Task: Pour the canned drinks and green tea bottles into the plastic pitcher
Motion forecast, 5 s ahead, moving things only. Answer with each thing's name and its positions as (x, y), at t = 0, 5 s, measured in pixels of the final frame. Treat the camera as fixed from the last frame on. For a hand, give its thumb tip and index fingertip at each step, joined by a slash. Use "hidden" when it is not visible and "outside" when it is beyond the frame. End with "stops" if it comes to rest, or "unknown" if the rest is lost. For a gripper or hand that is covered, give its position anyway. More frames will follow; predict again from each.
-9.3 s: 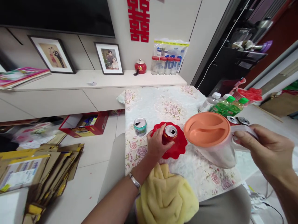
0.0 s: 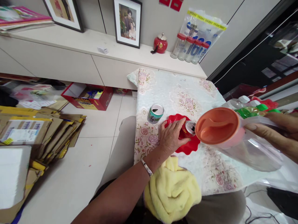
open red drink can: (189, 129) (181, 129)
left hand: (189, 138)/(186, 119) (182, 136)/(181, 119)

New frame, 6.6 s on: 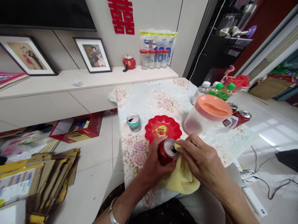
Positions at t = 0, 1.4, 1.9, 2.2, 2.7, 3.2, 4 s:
open red drink can: (168, 152) (164, 146) (177, 162) (176, 165) (174, 164) (175, 164) (176, 165)
yellow towel: (182, 175) (167, 186) (181, 196) (172, 201) (169, 201) (174, 195) (186, 182)
left hand: (176, 161)/(166, 139) (175, 156)/(164, 136) (186, 178)/(176, 147) (188, 181)/(172, 147) (187, 177)/(169, 147) unknown
right hand: (181, 147)/(176, 144) (179, 158)/(176, 149) (184, 144)/(183, 145) (186, 151)/(186, 155) (180, 161)/(169, 152) (189, 165)/(183, 155) (197, 153)/(186, 144)

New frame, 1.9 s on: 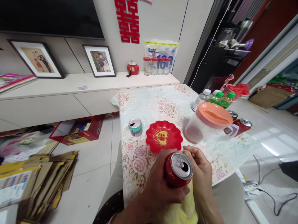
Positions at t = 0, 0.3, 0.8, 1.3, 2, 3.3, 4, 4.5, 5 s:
open red drink can: (178, 170) (177, 173) (175, 172) (176, 172) (177, 173) (181, 177) (181, 179) (182, 181) (177, 175)
yellow towel: (183, 207) (172, 211) (170, 212) (174, 205) (187, 192) hidden (178, 209) (192, 183) (185, 202)
left hand: (188, 187)/(177, 154) (189, 190)/(173, 154) (189, 186)/(171, 154) unknown
right hand: (186, 151)/(185, 152) (187, 158)/(187, 163) (181, 169)/(170, 159) (191, 173)/(184, 163) (198, 161)/(187, 151) unknown

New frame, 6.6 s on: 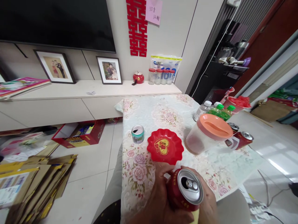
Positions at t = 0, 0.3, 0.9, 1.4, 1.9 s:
open red drink can: (184, 190) (189, 184) (183, 189) (184, 194) (179, 184)
yellow towel: (195, 217) (191, 212) (199, 198) (198, 213) (184, 218)
left hand: (193, 216)/(176, 170) (187, 207)/(182, 166) (194, 219)/(185, 175) outside/(174, 166) (192, 209)/(175, 165)
right hand: (190, 175)/(183, 173) (205, 182)/(196, 174) (203, 182)/(195, 169) (188, 168)/(176, 170) (190, 184)/(184, 174)

